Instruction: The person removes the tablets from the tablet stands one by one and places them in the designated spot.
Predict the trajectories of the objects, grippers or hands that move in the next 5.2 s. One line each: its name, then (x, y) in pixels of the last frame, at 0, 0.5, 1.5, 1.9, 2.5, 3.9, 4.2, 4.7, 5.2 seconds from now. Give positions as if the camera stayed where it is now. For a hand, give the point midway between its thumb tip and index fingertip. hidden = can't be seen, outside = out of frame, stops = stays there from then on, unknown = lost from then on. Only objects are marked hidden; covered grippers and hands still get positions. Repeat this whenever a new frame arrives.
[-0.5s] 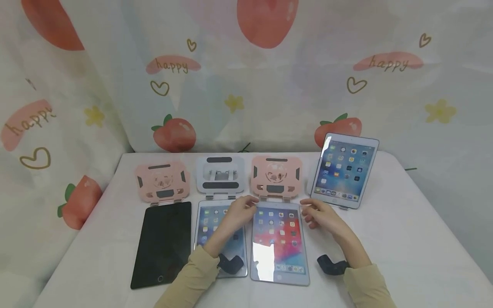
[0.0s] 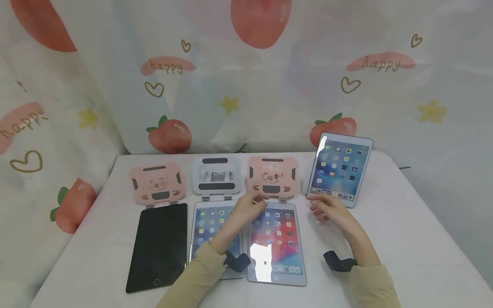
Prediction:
white tablet with blue home screen: (340, 169) (340, 169) (340, 169) (340, 169) (340, 170) (345, 171) (347, 175) (348, 189) (348, 209)
left hand: (276, 200) (294, 188) (318, 156) (322, 144) (326, 143) (330, 144) (331, 147) (331, 161) (329, 178)
right hand: (320, 200) (342, 188) (376, 162) (380, 150) (380, 147) (386, 148) (389, 151) (389, 164) (388, 179)

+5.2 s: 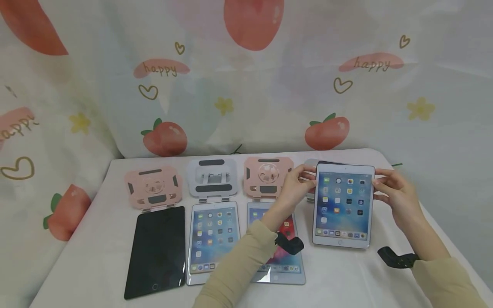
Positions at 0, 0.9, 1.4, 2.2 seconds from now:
white tablet with blue home screen: (344, 206) (343, 235) (342, 238) (339, 242)
left hand: (325, 176) (321, 203) (318, 205) (316, 209)
right hand: (381, 176) (371, 199) (365, 203) (362, 209)

